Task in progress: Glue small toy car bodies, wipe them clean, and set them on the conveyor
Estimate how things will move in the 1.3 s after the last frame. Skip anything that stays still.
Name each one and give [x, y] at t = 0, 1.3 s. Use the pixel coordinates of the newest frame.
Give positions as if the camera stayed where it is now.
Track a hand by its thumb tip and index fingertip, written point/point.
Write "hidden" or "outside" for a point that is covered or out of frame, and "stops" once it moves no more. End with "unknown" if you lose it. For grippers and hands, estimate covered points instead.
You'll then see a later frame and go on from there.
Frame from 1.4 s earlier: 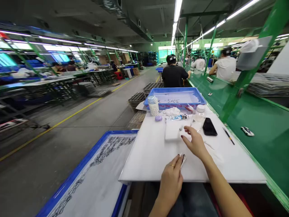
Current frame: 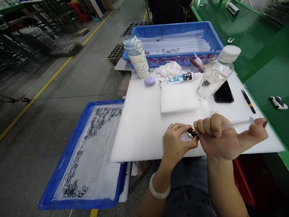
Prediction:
glue syringe: [230, 125] [229, 132]
right hand: [269, 115]/[220, 136] [273, 123]/[217, 135]

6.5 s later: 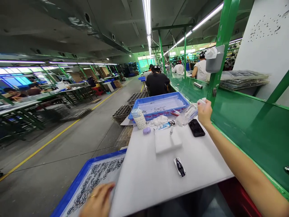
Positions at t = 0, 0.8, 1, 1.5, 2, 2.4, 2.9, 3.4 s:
clear bottle with white cap: [189, 114] [182, 120] [183, 117] [182, 119] stops
white wiping cloth: [202, 102] [184, 109] [185, 110] [213, 114] [235, 130] [265, 150] outside outside
white foam block: [168, 140] [168, 140] [168, 140] [176, 139] [169, 142] [171, 142] [169, 139] [168, 139]
left hand: [107, 190]/[114, 186] [146, 176]/[150, 175] [167, 149]/[169, 136] [170, 132]/[174, 131] [167, 153]/[162, 148] [169, 149]/[166, 137] [164, 145]/[162, 140] [166, 147]/[162, 138]
right hand: [198, 104]/[202, 102] [179, 111]/[181, 109] [180, 111]/[182, 109] [208, 96]/[206, 99] [189, 128]/[196, 123] [195, 124]/[200, 120] outside outside

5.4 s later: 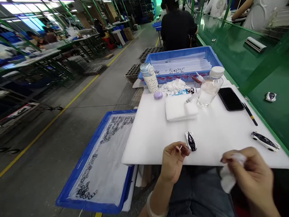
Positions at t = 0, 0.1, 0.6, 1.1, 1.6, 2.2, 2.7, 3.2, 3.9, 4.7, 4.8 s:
white wiping cloth: hidden [218, 162] [196, 155] [207, 139] [200, 140] [200, 140] [203, 144] [195, 147] [215, 135] stops
small black ring-shaped trim: [182, 148] [186, 151] [191, 154] [188, 148] [194, 144] hidden hidden hidden hidden hidden hidden
left hand: [178, 150]/[183, 149] [186, 149]/[190, 148] [187, 153]/[189, 151] [191, 150]/[189, 145] [193, 145]/[193, 140] [189, 144]/[191, 137] [192, 147]/[190, 139] [189, 147]/[190, 140] stops

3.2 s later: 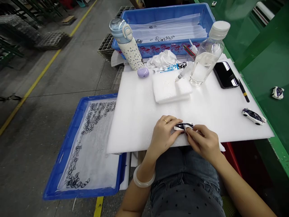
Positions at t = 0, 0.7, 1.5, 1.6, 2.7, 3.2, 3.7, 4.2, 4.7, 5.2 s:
black and white toy car: [183, 127] [184, 127] [184, 126] [184, 127] [185, 127] outside outside hidden hidden hidden
black and white toy car: [277, 93] [277, 93] [277, 93] [277, 93] [277, 93] [277, 93] [233, 95] [182, 136] [180, 129] [178, 127]
glue syringe: [182, 74] [182, 74] [182, 74] [182, 74] [182, 74] [182, 74] [182, 74] [185, 78] [193, 105] [212, 115]
white wiping cloth: [190, 128] [213, 114] stops
left hand: [182, 129]/[183, 122] [182, 129]/[183, 123] [182, 129]/[183, 122] [183, 129]/[183, 122] [182, 129]/[183, 121] [182, 129]/[184, 123] [180, 127]/[177, 108] [184, 145]/[187, 128] [182, 133]/[183, 122] [182, 132]/[182, 122]
right hand: [189, 133]/[186, 130] [192, 129]/[191, 124] [193, 131]/[189, 126] [193, 131]/[189, 127] [187, 131]/[182, 117] outside [231, 108]/[238, 92] [174, 78]/[177, 83] [188, 100]/[186, 110] [252, 101]/[206, 128]

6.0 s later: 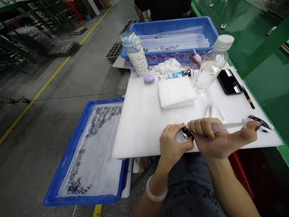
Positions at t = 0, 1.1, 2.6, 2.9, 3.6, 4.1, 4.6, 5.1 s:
glue syringe: [222, 127] [185, 84] stops
clear bottle with white cap: [212, 64] [212, 64] [212, 64] [213, 69] [240, 57] [221, 66] stops
white wiping cloth: [214, 113] [214, 113] hidden [253, 21] outside hidden [200, 135] [188, 137]
small black ring-shaped trim: hidden hidden [108, 111] [124, 112] hidden hidden [181, 136] [181, 139]
left hand: [187, 137]/[188, 128] [184, 139]/[190, 127] [108, 109]/[106, 110] [120, 114]/[123, 110] [147, 128]/[152, 130] [151, 133]/[155, 130] [182, 137]/[183, 133] [186, 140]/[185, 136]
right hand: [264, 117]/[215, 137] [219, 93]/[225, 102] unknown

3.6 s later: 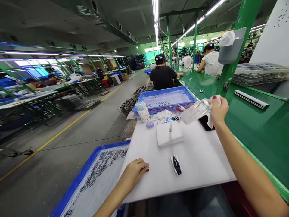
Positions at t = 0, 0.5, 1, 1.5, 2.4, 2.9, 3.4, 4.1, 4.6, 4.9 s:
clear bottle with white cap: [198, 111] [189, 116] stops
white wiping cloth: [214, 108] [199, 110] [175, 160] [170, 163] [184, 183] [189, 166] [181, 161] stops
small black ring-shaped trim: hidden hidden [170, 168] [171, 170] [175, 170] [173, 165] [177, 166] hidden hidden hidden
left hand: [146, 168]/[150, 170] [149, 170]/[152, 166] [170, 167]/[173, 165] [173, 169]/[174, 167] [173, 171]/[176, 168] [173, 167]/[173, 164] [177, 168]/[177, 163] [177, 172]/[176, 156] [176, 170]/[174, 158] [176, 169]/[175, 158]
right hand: [212, 98]/[213, 100] [211, 93]/[209, 101] [182, 164]/[179, 166] [178, 171]/[174, 168] [179, 169]/[186, 179] [187, 159]/[187, 161] [181, 163]/[180, 165] [181, 163]/[180, 166] [181, 165]/[180, 167] [181, 165]/[181, 167]

